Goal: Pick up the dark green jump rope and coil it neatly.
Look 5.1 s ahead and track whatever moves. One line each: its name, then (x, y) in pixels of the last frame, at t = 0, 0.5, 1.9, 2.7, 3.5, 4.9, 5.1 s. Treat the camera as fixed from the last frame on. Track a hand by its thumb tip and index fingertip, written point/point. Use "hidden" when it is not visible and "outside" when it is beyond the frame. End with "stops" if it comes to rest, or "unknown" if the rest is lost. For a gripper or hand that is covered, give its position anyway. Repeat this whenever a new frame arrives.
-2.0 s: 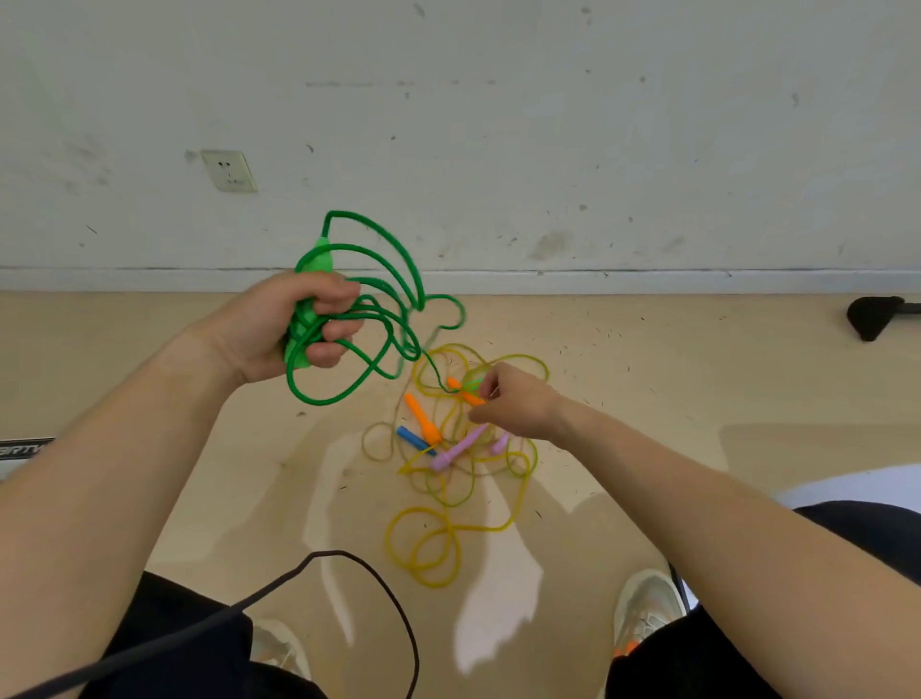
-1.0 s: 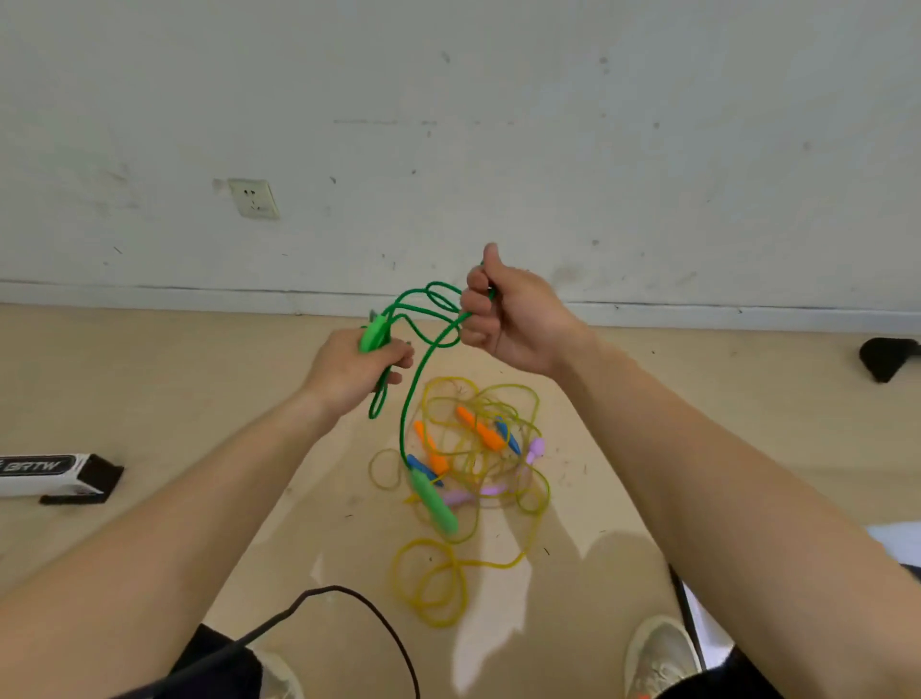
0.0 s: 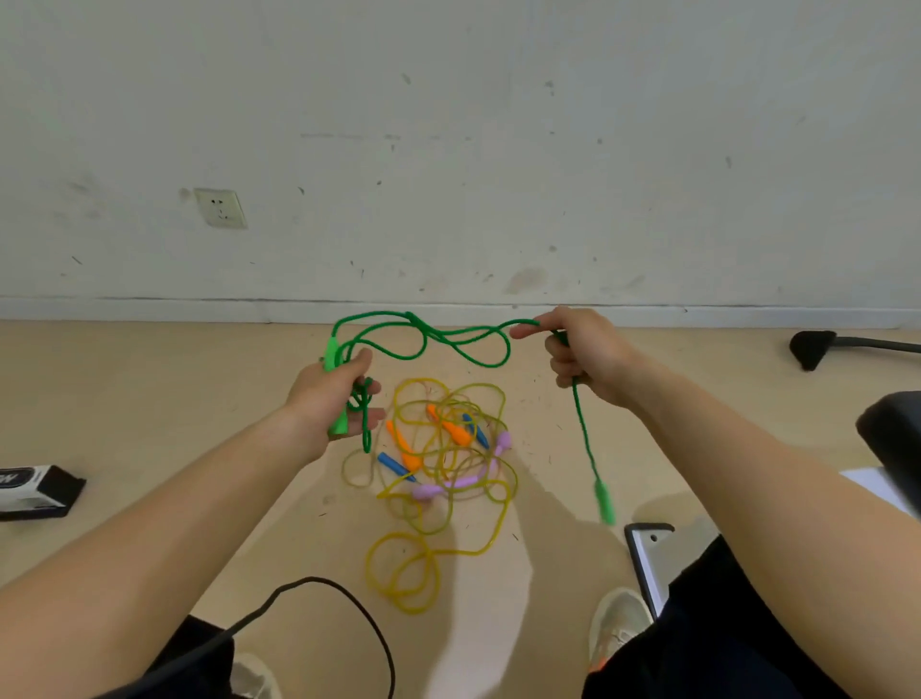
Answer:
dark green jump rope: (424, 339) (390, 321) (407, 334) (411, 393) (378, 450) (441, 456) (439, 456)
left hand: (372, 354)/(366, 379) (362, 333)/(373, 337) (407, 321)/(379, 338) (400, 425)/(377, 416) (337, 476)/(327, 480) (464, 405)/(478, 432) (472, 415)/(481, 443)
right hand: (547, 323)/(515, 338) (518, 338)/(485, 362) (513, 365)/(508, 373) (481, 350)/(471, 361) (512, 382)/(517, 369) (490, 360)/(484, 379) (500, 358)/(499, 380)

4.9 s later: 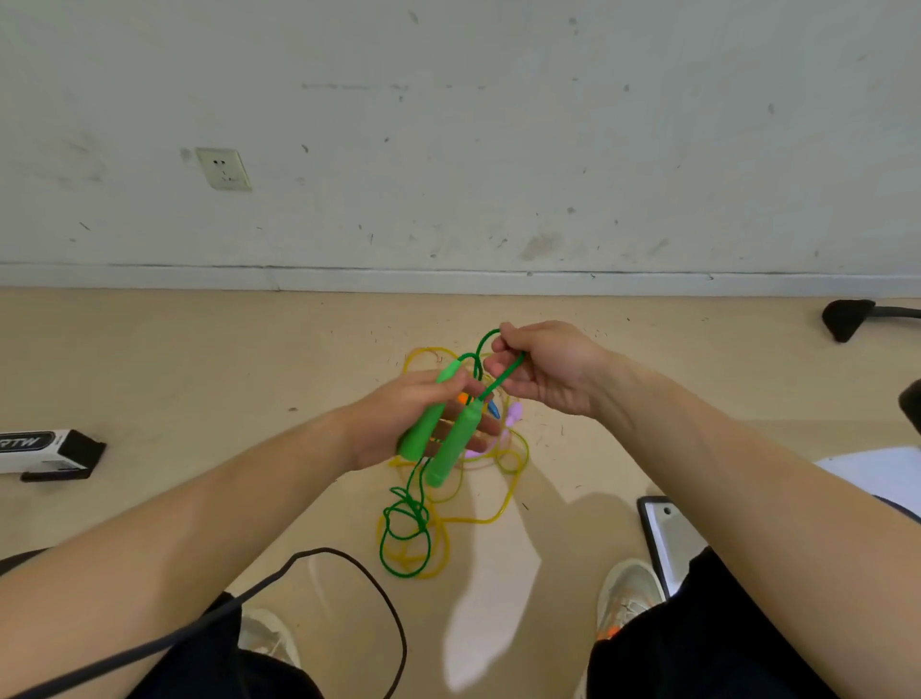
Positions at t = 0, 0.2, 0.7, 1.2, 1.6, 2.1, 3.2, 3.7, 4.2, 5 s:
dark green jump rope: (449, 427) (446, 427) (429, 411) (446, 450) (463, 460) (444, 409) (418, 345) (418, 389) (427, 394) (432, 370)
left hand: (473, 374)/(488, 403) (481, 385)/(490, 414) (466, 385)/(466, 414) (466, 372)/(481, 393) (471, 388)/(486, 414) (430, 348)/(449, 341) (412, 321)/(398, 299) (419, 357)/(429, 328) (428, 365)/(437, 337) (422, 339)/(418, 316)
right hand: (501, 327)/(495, 347) (512, 325)/(511, 349) (468, 337)/(503, 384) (463, 370)/(472, 367) (470, 375)/(492, 350) (465, 357)/(473, 379) (406, 400)/(395, 401) (464, 383)/(464, 397) (464, 361)/(459, 379) (446, 376)/(432, 370)

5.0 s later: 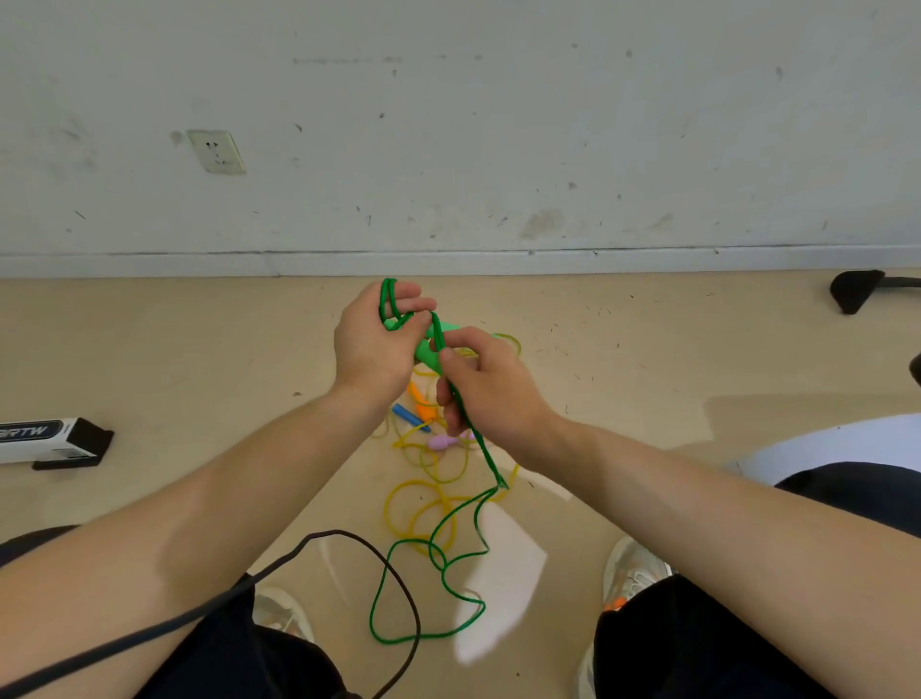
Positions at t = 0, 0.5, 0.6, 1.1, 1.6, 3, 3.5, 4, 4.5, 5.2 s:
dark green jump rope: (433, 346) (438, 337) (433, 330) (426, 323) (436, 339) (430, 343) (414, 324) (436, 346) (449, 377) (444, 351)
left hand: (423, 315)/(417, 291) (421, 325)/(425, 298) (416, 322)/(418, 294) (419, 308)/(397, 289) (426, 317)/(432, 292) (425, 326)/(413, 325) (407, 303)/(384, 299) (433, 323)/(429, 297) (450, 364)/(448, 338) (440, 347)/(442, 307)
right hand: (448, 351)/(434, 346) (444, 385)/(430, 339) (430, 378)/(422, 336) (414, 393)/(411, 337) (465, 359)/(477, 376) (447, 379)/(427, 329) (437, 382)/(425, 410) (471, 362)/(503, 374) (486, 347)/(481, 342) (478, 349)/(468, 372)

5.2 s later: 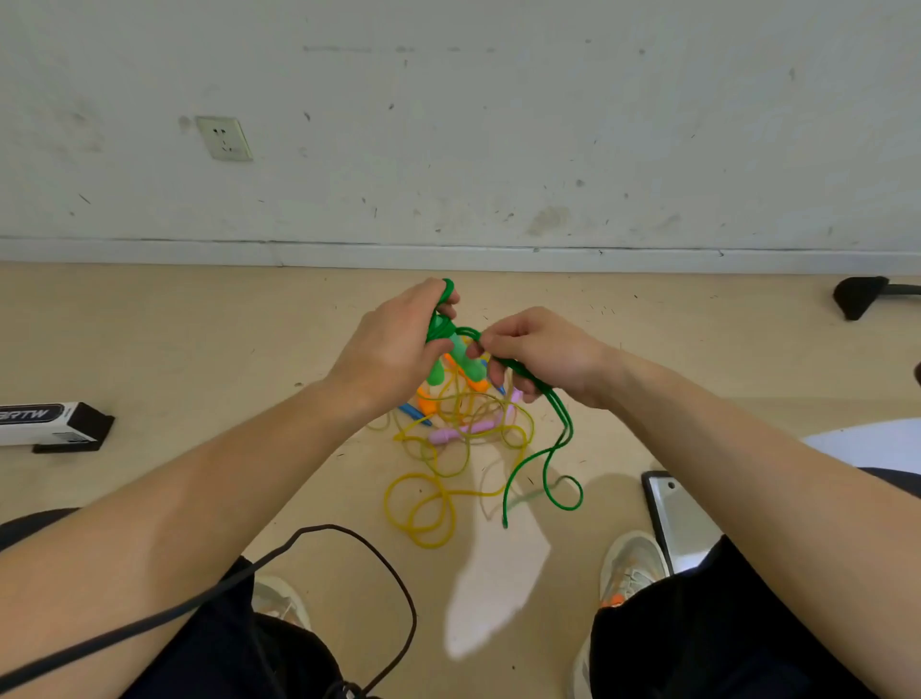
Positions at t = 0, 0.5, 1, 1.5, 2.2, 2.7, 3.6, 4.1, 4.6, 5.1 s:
dark green jump rope: (452, 343) (442, 337) (430, 311) (422, 301) (448, 364) (438, 309) (431, 317) (452, 340) (444, 337) (439, 343)
left hand: (448, 339)/(451, 298) (450, 306)/(416, 305) (425, 287)/(393, 280) (413, 276)/(388, 269) (451, 358)/(445, 310) (452, 308)/(428, 262) (433, 288)/(397, 286) (464, 328)/(445, 292) (462, 344)/(433, 299) (439, 332)/(414, 315)
right hand: (486, 341)/(475, 364) (441, 407)/(458, 334) (441, 358)/(424, 381) (465, 356)/(458, 366) (491, 330)/(488, 349) (469, 323)/(458, 344) (454, 345)/(463, 383) (496, 349)/(510, 357) (481, 340)/(474, 370) (475, 348)/(442, 329)

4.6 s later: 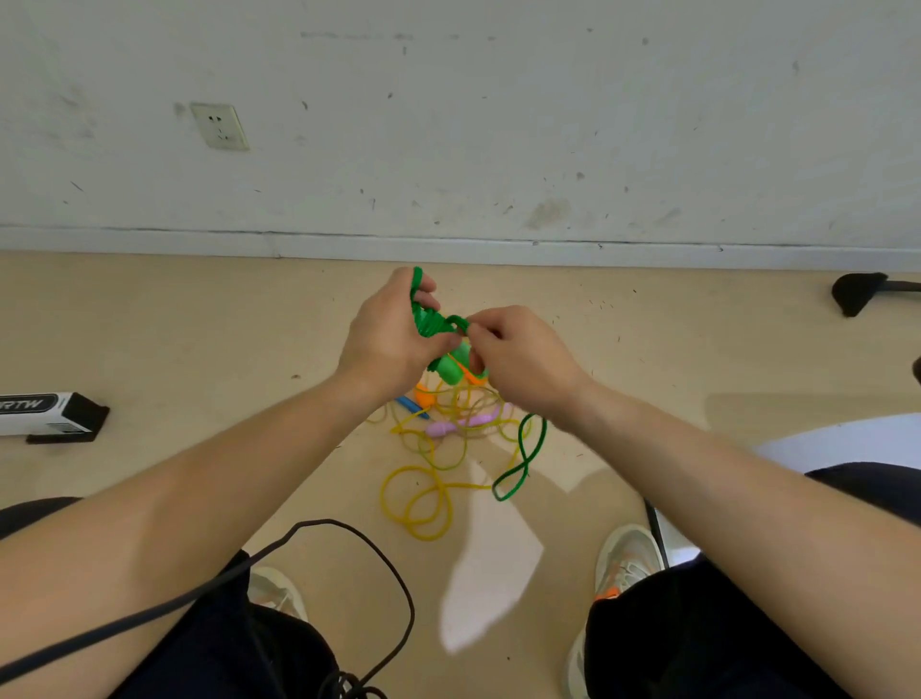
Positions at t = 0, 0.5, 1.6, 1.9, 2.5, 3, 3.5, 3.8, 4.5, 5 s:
dark green jump rope: (442, 329) (437, 335) (432, 313) (440, 332) (438, 311) (438, 317) (442, 321) (447, 326) (441, 326) (454, 348)
left hand: (461, 336)/(431, 290) (437, 323)/(412, 306) (436, 299)/(436, 289) (437, 329)/(434, 289) (455, 317)/(415, 268) (447, 288)/(393, 292) (443, 301)/(399, 299) (454, 314)/(423, 299) (457, 332)/(398, 290) (461, 365)/(434, 311)
right hand: (479, 331)/(473, 362) (474, 339)/(441, 320) (461, 349)/(494, 375) (493, 345)/(491, 358) (477, 328)/(457, 342) (460, 346)/(444, 371) (450, 343)/(452, 383) (484, 335)/(504, 356) (488, 358)/(484, 378) (486, 362)/(486, 370)

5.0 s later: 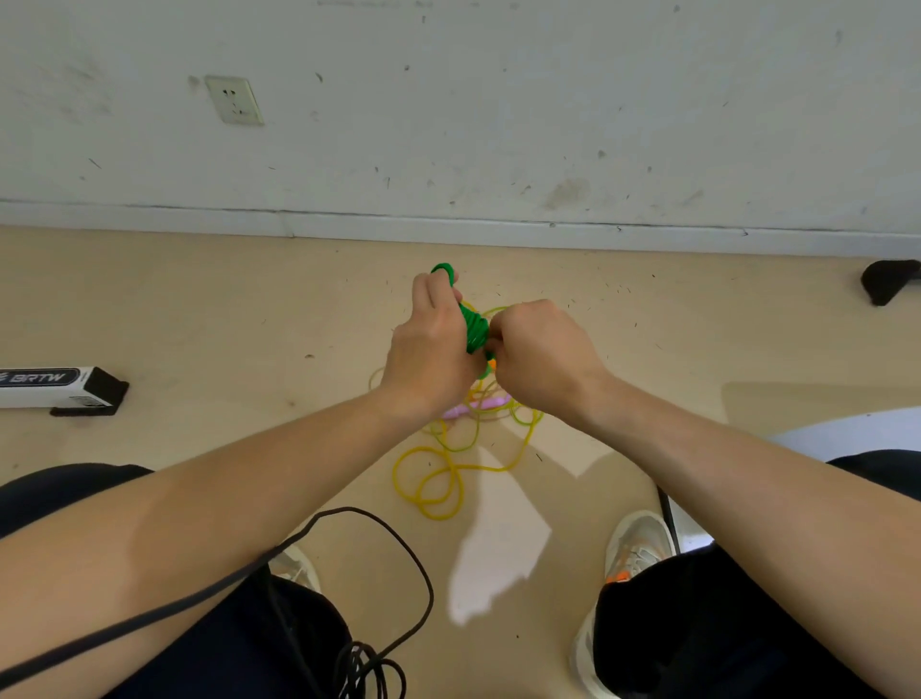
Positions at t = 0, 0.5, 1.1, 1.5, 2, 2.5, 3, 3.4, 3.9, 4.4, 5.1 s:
dark green jump rope: (472, 327) (482, 365) (478, 330) (499, 352) (523, 346) (511, 353) (494, 319) (506, 371) (508, 370) (501, 358) (501, 350)
left hand: (479, 345)/(452, 290) (492, 391)/(483, 318) (511, 375)/(495, 293) (494, 334)/(513, 308) (478, 257)/(533, 271) (480, 264)/(519, 304) (471, 237)/(506, 267) (507, 281)/(531, 322) (504, 280)/(533, 321) (485, 270)/(504, 302) (475, 321)/(516, 287)
right hand: (505, 342)/(504, 350) (481, 356)/(492, 355) (517, 338)/(487, 349) (500, 301)/(518, 345) (530, 309)/(559, 331) (510, 315)/(547, 350) (502, 271)/(512, 268) (530, 317)/(485, 289) (515, 307)/(507, 312) (516, 300)/(514, 305) (496, 315)/(505, 304)

